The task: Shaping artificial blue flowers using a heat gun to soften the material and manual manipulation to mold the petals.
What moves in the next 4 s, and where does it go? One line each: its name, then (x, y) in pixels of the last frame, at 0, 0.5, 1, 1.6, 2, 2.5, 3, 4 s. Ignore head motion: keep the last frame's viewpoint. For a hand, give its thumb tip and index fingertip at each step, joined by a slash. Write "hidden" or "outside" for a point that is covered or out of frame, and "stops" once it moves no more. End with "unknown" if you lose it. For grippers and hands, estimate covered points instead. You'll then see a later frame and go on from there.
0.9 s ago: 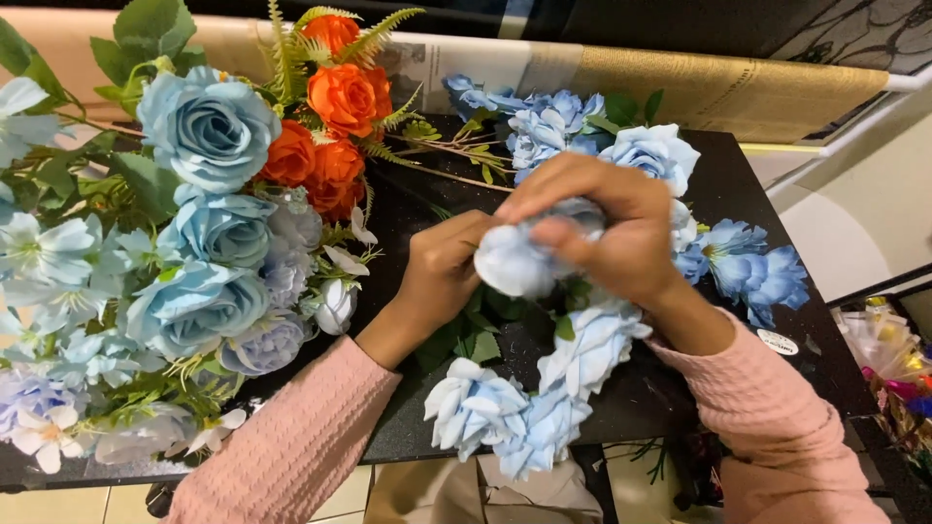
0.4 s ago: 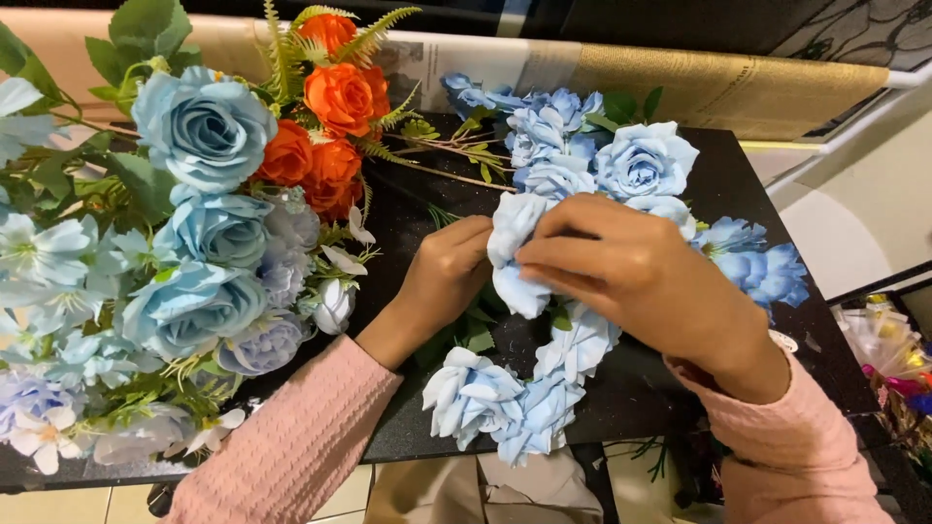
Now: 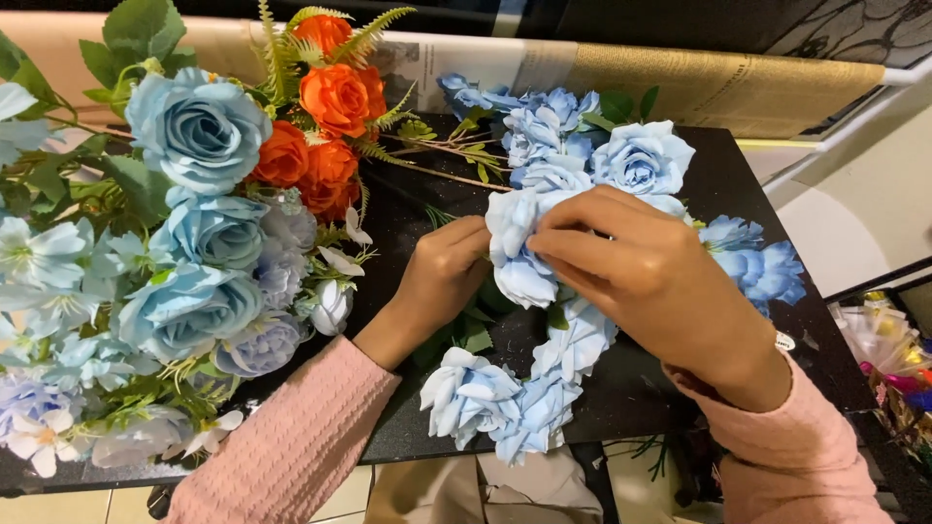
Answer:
left hand: (486, 244)/(500, 243) (495, 244)/(504, 239) (494, 246)/(506, 239) (486, 244)/(498, 241) (487, 242)/(506, 239) (500, 237)/(514, 230) (485, 243)/(490, 248) (483, 235)/(496, 237)
right hand: (539, 257)/(534, 248) (536, 271)/(533, 254) (541, 280)/(532, 265) (535, 322)/(490, 241) (548, 312)/(526, 218) (569, 262)/(529, 238) (532, 316)/(464, 233) (527, 319)/(469, 223)

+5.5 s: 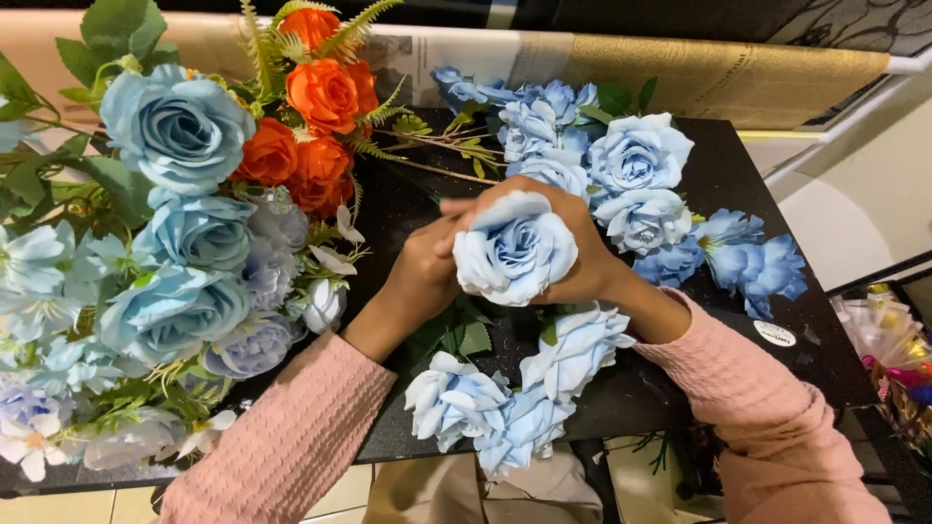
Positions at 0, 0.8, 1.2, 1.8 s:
left hand: (493, 246)/(491, 235) (485, 234)/(499, 235) (480, 225)/(483, 227) (470, 220)/(467, 229)
right hand: (478, 288)/(458, 227) (478, 254)/(499, 257) (575, 217)/(604, 209) (556, 169)/(517, 178)

